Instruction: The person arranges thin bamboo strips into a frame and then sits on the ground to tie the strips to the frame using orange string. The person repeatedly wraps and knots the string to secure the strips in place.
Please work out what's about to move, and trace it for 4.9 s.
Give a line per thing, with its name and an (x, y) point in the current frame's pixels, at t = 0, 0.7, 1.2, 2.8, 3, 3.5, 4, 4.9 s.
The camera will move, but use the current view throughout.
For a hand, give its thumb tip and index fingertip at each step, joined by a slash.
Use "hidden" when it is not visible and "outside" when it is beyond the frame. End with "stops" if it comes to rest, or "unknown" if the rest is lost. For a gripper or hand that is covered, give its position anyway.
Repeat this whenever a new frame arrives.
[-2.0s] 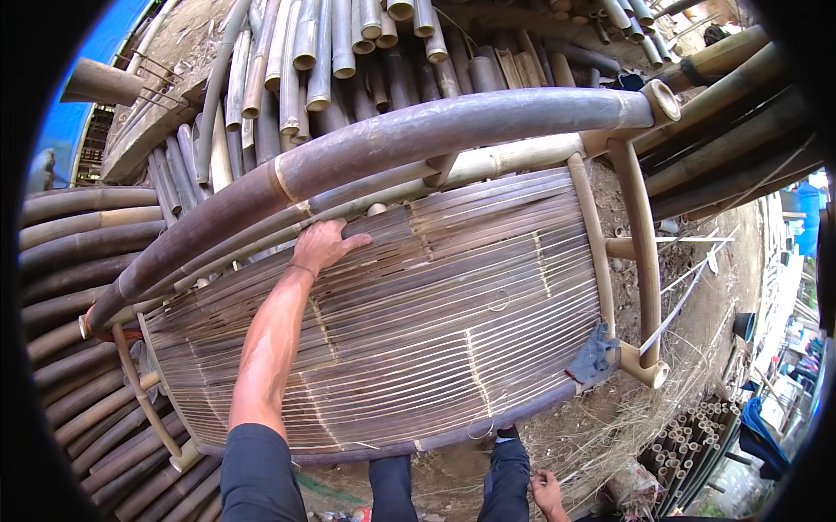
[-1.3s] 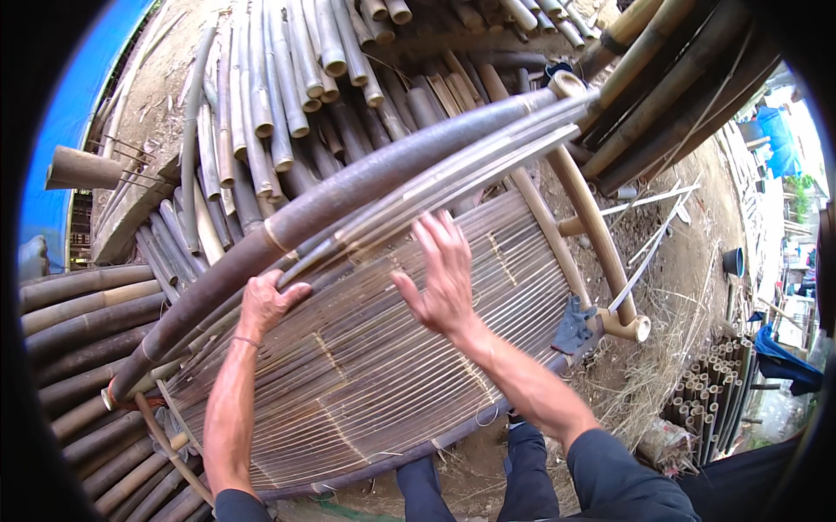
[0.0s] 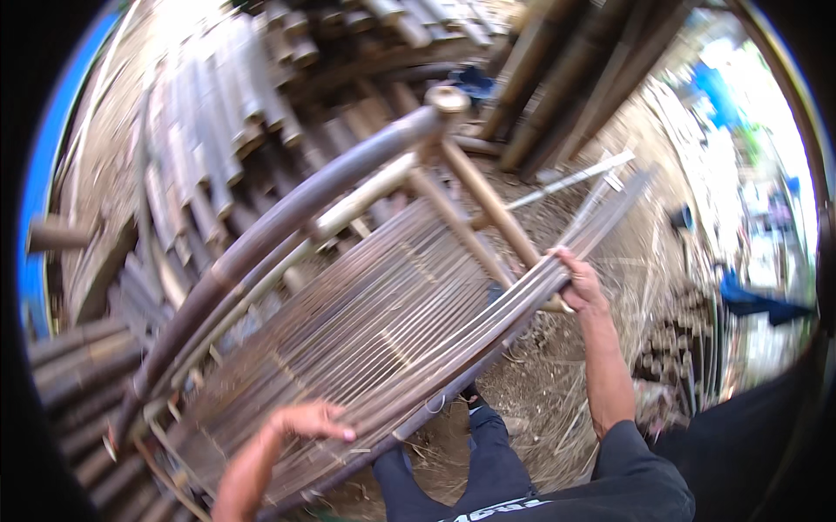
bundle of thin bamboo strips: (464, 342) (550, 329) (572, 331) (603, 250) (598, 244) (571, 249) (565, 245) (575, 247)
single thin bamboo strip: (584, 211) (584, 211) (584, 211) (584, 211) (584, 211) (580, 221) (568, 218) (556, 219)
left hand: (354, 436)/(355, 427) (401, 472)/(400, 466) (397, 517)/(398, 517) (578, 294)/(573, 299) (575, 285)/(569, 291) (518, 282)/(517, 274) (525, 284)/(519, 275) (526, 299)/(516, 300)
right hand: (562, 249)/(550, 251) (582, 278)/(571, 281) (592, 271)/(580, 275) (608, 233)/(597, 229) (588, 241)/(580, 239) (561, 249)/(554, 249) (551, 246)/(548, 249) (549, 256)/(544, 259)

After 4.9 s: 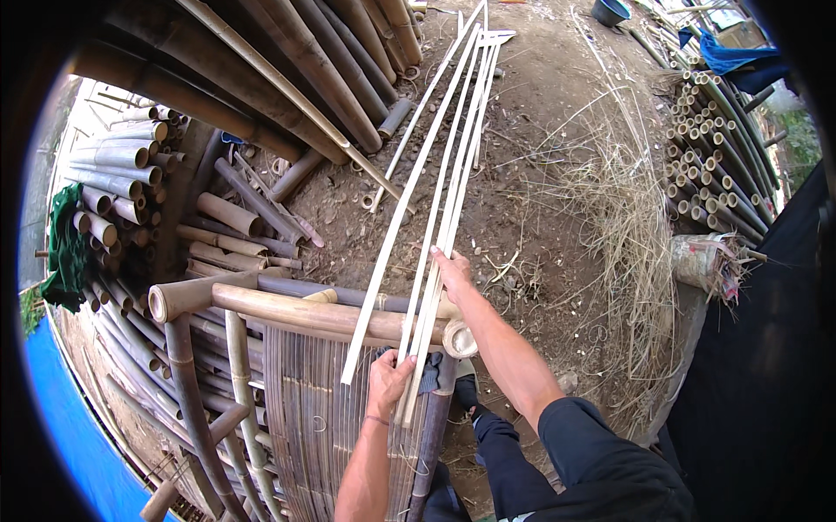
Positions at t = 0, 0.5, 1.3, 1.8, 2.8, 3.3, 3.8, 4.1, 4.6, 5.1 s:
bundle of thin bamboo strips: (448, 219) (445, 223) (431, 237) (434, 234) (428, 246) stops
single thin bamboo strip: (409, 189) (409, 189) (402, 210) (422, 213) hidden hidden hidden hidden hidden hidden
dark bamboo seat slats: (317, 424) (317, 424) (317, 424) (317, 424) (317, 424) (290, 468) (285, 466) (284, 464) (270, 467) (265, 468)
left hand: (415, 357)/(410, 358) (398, 353)/(390, 354) (359, 351)/(360, 362) (390, 364)/(390, 376) (330, 422)/(335, 420) (288, 447)/(286, 452) (277, 469)/(269, 471) (276, 467)/(268, 470) (272, 479)/(261, 483) (270, 475)/(271, 483)
right hand: (431, 249)/(434, 251) (433, 252)/(434, 254) (437, 254)/(432, 251) (439, 246)/(436, 244) (507, 365)/(512, 367) (283, 387)/(268, 366) unknown

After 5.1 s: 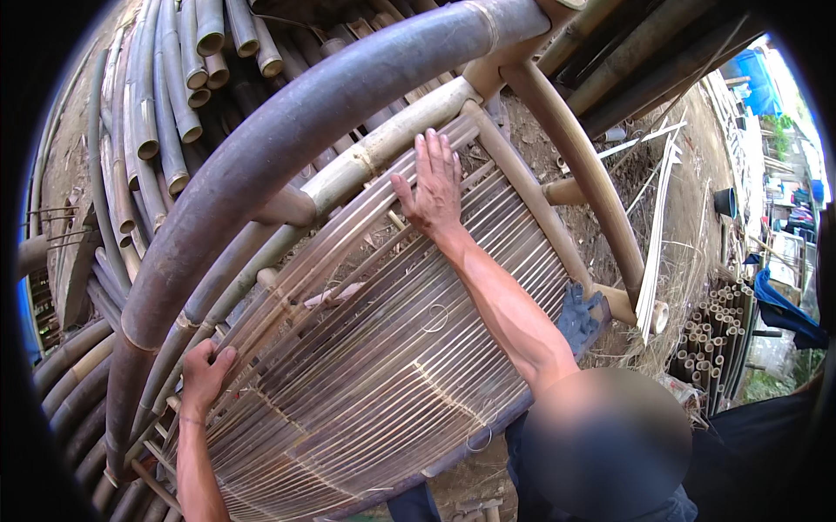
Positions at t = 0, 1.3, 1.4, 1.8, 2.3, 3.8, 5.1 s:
grey work glove: (580, 318) (580, 318) (580, 318) (580, 318) (586, 316) (442, 224) (442, 224)
dark bamboo seat slats: (372, 352) (414, 333) (427, 332) (470, 344) (493, 357) (578, 367) (578, 383)
left hand: (231, 350)/(217, 363) (376, 374)/(351, 350) (376, 376)/(351, 353) (414, 371)/(387, 343) (409, 353)/(374, 327) (442, 436)/(415, 416) (455, 425)/(437, 419)
right hand: (390, 176)/(421, 135) (402, 249)/(416, 199) (407, 243)/(421, 196) (439, 288)/(453, 242) (534, 319)/(565, 293) (463, 317)/(477, 270) (507, 340)/(524, 305)

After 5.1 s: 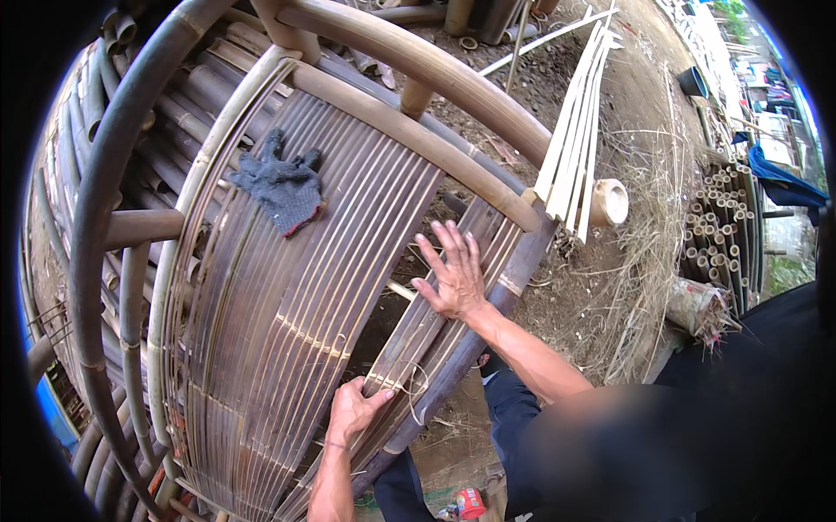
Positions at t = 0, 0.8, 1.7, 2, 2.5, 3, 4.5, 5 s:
dark bamboo seat slats: (320, 320) (321, 317) (328, 319) (326, 315) (305, 334) (305, 334) (225, 486) (221, 489)
left hand: (392, 392)/(378, 389) (371, 395)/(358, 390) (427, 399)/(402, 404) (399, 395)/(379, 397) (358, 517)/(349, 513) outside (206, 477)/(194, 477) (194, 465)/(181, 467)
right hand: (415, 283)/(421, 237) (408, 275)/(405, 221) (483, 310)/(488, 262) (439, 290)/(443, 241) (460, 466)/(452, 437) (377, 458)/(346, 442) (182, 446)/(179, 433) (186, 458)/(173, 452)

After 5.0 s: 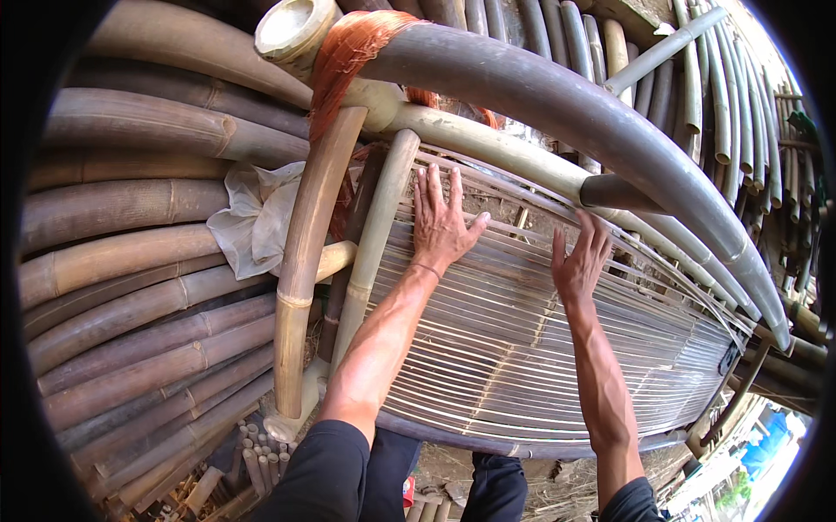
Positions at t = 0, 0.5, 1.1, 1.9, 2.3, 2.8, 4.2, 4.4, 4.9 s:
left hand: (485, 215)/(452, 167) (485, 235)/(446, 191) (455, 317)/(421, 281) (463, 287)/(432, 250) (458, 319)/(428, 286) (477, 300)/(441, 260) (439, 327)/(416, 305) (449, 325)/(417, 291) (465, 298)/(437, 259)
right hand: (552, 234)/(576, 215) (542, 265)/(569, 232) (519, 346)/(546, 335) (516, 350)/(537, 325) (521, 362)/(541, 340) (540, 349)/(566, 338) (517, 380)/(543, 369) (530, 385)/(548, 369) (573, 359)/(591, 327)

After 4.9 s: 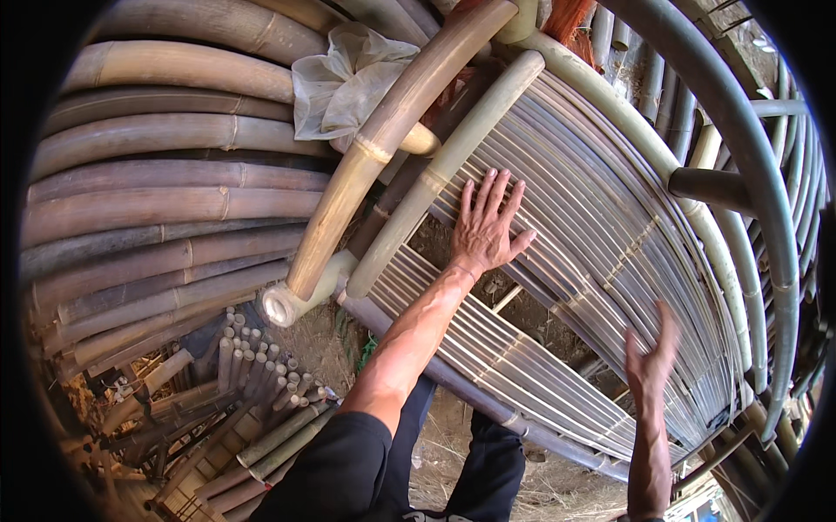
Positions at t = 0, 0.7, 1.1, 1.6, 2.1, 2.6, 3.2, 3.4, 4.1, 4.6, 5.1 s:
dark bamboo seat slats: (581, 287) (582, 292) (581, 294) (580, 288) (578, 284) (599, 290) stops
hank of orange string: outside outside outside outside outside outside outside outside outside (478, 22) (462, 60)
left hand: (532, 231)/(518, 181) (499, 282)/(464, 238) (457, 305)/(427, 268) (441, 347)/(415, 304) (493, 308)/(481, 263) (353, 435)/(354, 426) (302, 339)/(306, 338) (310, 299)/(311, 300) (390, 188)/(379, 189) (419, 86)/(410, 54) (384, 116)/(405, 119)
right hand: (619, 332)/(643, 306) (551, 361)/(575, 348) (497, 392)/(523, 373) (499, 398)/(531, 393) (539, 408)/(573, 383) (464, 489)/(500, 475) (503, 490)/(512, 483) (463, 454)/(496, 441) (365, 174)/(429, 156) (360, 183)/(421, 164) (355, 187)/(417, 172)

